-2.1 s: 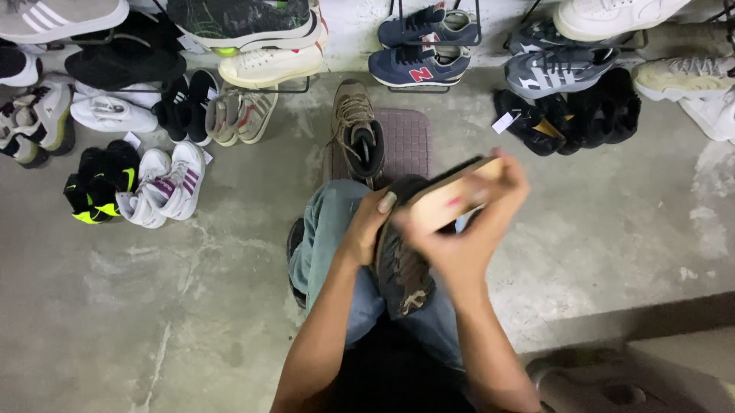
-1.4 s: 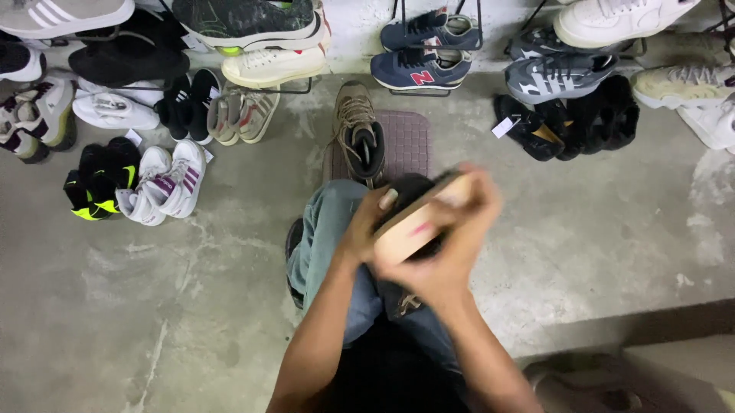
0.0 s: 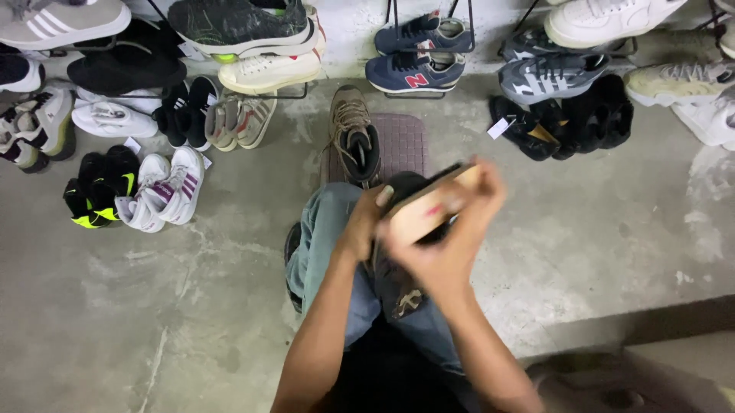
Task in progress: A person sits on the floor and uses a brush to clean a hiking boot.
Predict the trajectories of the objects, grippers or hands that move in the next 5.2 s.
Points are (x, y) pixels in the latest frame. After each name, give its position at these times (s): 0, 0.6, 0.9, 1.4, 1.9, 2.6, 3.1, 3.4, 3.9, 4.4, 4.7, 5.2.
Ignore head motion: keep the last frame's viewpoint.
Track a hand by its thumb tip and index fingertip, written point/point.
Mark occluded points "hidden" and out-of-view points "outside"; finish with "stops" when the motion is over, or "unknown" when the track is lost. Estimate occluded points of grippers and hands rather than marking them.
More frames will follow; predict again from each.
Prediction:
wooden shoe brush: (432, 204) (406, 187) (394, 182) (394, 175) (394, 186) (423, 163) (400, 187) (403, 169) (373, 196) (385, 187) (382, 188) (423, 165)
brown hiking boot with dark sole: (404, 243) (392, 201) (389, 201) (388, 199) (390, 202) (393, 210) (397, 222) (393, 217) (385, 208) (391, 206) (388, 206) (393, 213)
left hand: (395, 192)/(410, 203) (370, 176)/(373, 146) (365, 193)/(366, 158) (354, 150)/(390, 157) (364, 185)/(363, 157) (360, 166)/(378, 166) (358, 175)/(379, 176) (357, 168)/(386, 157) (354, 169)/(380, 161) (351, 172)/(365, 170) (363, 194)/(360, 164) (363, 187)/(365, 165)
right hand: (379, 230)/(447, 187) (350, 223)/(414, 175) (342, 226)/(394, 180) (332, 221)/(371, 159) (337, 231)/(400, 158) (373, 194)/(449, 137) (360, 226)/(431, 150) (361, 208)/(453, 136) (334, 248)/(384, 178) (343, 234)/(401, 174) (342, 232)/(395, 173) (379, 188)/(458, 132)

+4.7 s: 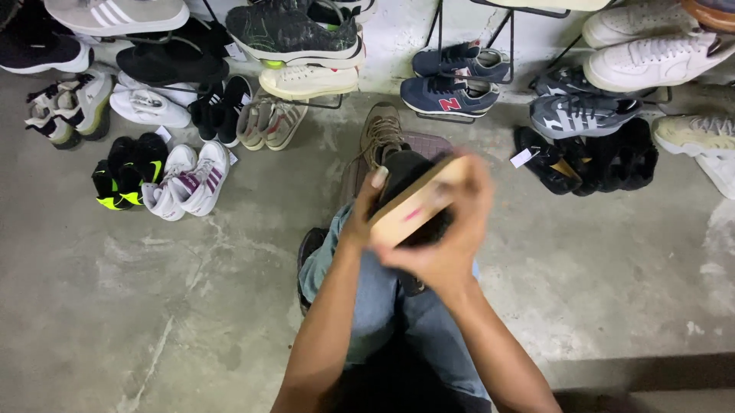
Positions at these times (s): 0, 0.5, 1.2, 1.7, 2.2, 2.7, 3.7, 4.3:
wooden shoe brush: (419, 200) (461, 182) (417, 213) (463, 185) (425, 213) (415, 226) (437, 215) (432, 225)
left hand: (388, 204)/(388, 175) (387, 198)/(392, 177) (387, 214)/(382, 178) (373, 181)/(399, 174) (365, 184)/(386, 178) (384, 207)/(382, 178) (362, 185)/(384, 178) (360, 179)/(391, 175)
right hand: (374, 237)/(435, 187) (415, 199)/(500, 154) (372, 255)/(440, 181) (415, 205)/(510, 161) (384, 252)/(455, 174) (371, 267)/(425, 226) (390, 253)/(446, 221) (386, 257)/(448, 207)

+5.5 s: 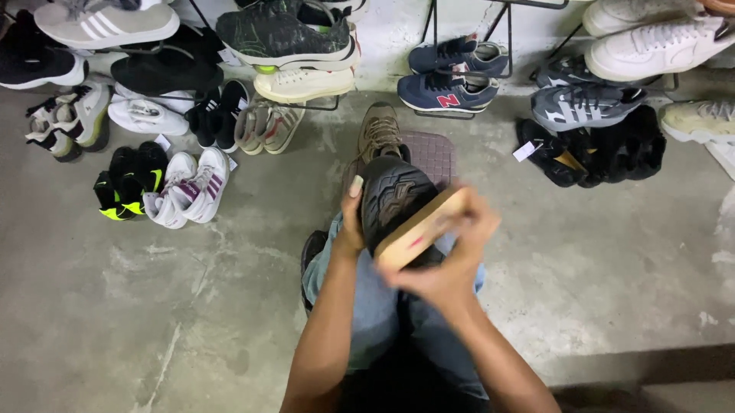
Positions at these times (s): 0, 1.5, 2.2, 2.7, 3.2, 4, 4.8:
wooden shoe brush: (421, 228) (419, 176) (383, 198) (431, 175) (449, 209) (430, 227) (465, 214)
brown hiking boot with dark sole: (401, 225) (406, 231) (403, 230) (410, 231) (417, 240) stops
left hand: (372, 205)/(365, 179) (361, 188)/(384, 177) (372, 208)/(370, 189) (367, 191)/(392, 178) (384, 200)/(395, 209) (383, 198)/(403, 203) (372, 200)/(401, 195)
right hand: (379, 267)/(442, 214) (369, 212)/(438, 151) (338, 244)/(393, 174) (380, 202)/(454, 149) (406, 243)/(495, 161) (380, 271)/(466, 213) (418, 244)/(502, 193)

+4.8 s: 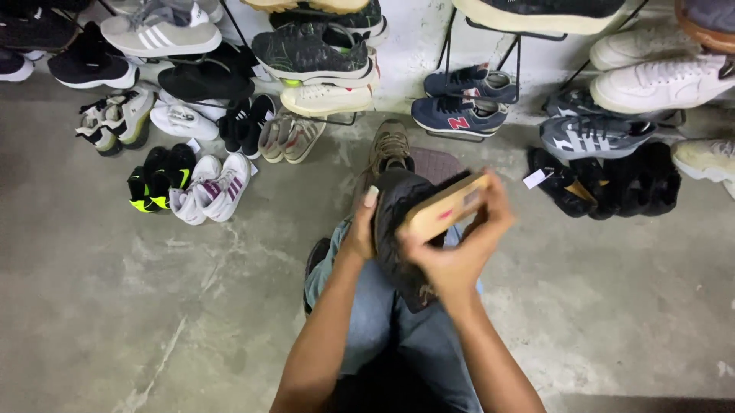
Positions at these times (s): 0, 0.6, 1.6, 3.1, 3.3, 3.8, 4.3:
wooden shoe brush: (447, 208) (427, 202) (382, 229) (415, 221) (430, 208) (393, 238) (427, 214)
brown hiking boot with dark sole: (408, 239) (401, 233) (398, 226) (406, 233) (401, 235) (400, 229) (406, 235)
left hand: (370, 198)/(398, 196) (365, 188)/(391, 183) (375, 215)/(367, 188) (364, 185)/(375, 180) (370, 182)/(383, 176) (377, 179)/(392, 172) (370, 187)/(382, 184)
right hand: (402, 233)/(481, 190) (381, 229)/(471, 176) (341, 267)/(396, 219) (365, 254)/(434, 214) (379, 233)/(454, 204) (352, 277)/(410, 234) (390, 238)/(462, 182)

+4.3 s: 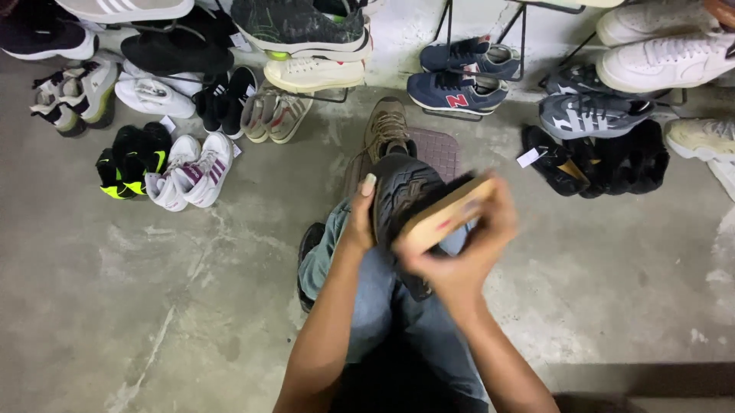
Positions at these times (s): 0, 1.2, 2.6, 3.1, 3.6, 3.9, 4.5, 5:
wooden shoe brush: (447, 215) (458, 208) (409, 249) (444, 227) (450, 224) (441, 229) (443, 231) (413, 253)
left hand: (370, 177)/(381, 173) (367, 178)/(383, 168) (383, 210)/(370, 178) (381, 209)/(374, 181) (387, 166)/(383, 173) (367, 172)/(382, 168) (366, 171)/(375, 170) (381, 207)/(364, 182)
right hand: (407, 241)/(484, 178) (405, 233)/(488, 206) (362, 291)/(429, 235) (387, 266)/(464, 224) (397, 253)/(466, 223) (382, 262)/(476, 209) (395, 253)/(470, 215) (365, 289)/(427, 248)

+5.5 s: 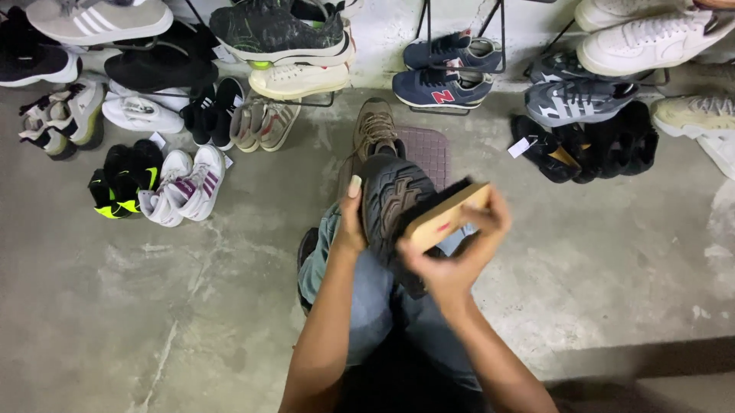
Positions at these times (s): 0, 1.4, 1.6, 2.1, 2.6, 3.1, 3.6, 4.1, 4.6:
wooden shoe brush: (446, 216) (404, 251) (425, 234) (438, 225) (397, 263) (442, 225) (401, 267) (432, 235) (430, 238)
left hand: (366, 199)/(374, 179) (349, 176)/(367, 166) (350, 182)/(362, 176) (343, 177)/(366, 169) (351, 177)/(366, 166) (355, 175)/(372, 164) (365, 210)/(350, 186) (346, 174)/(361, 164) (347, 177)/(367, 169)
right hand: (390, 248)/(464, 210) (365, 295)/(415, 255) (371, 278)/(462, 213) (405, 236)/(461, 216) (359, 298)/(409, 248) (392, 255)/(458, 224) (360, 309)/(414, 265) (393, 252)/(473, 217) (379, 275)/(467, 217)

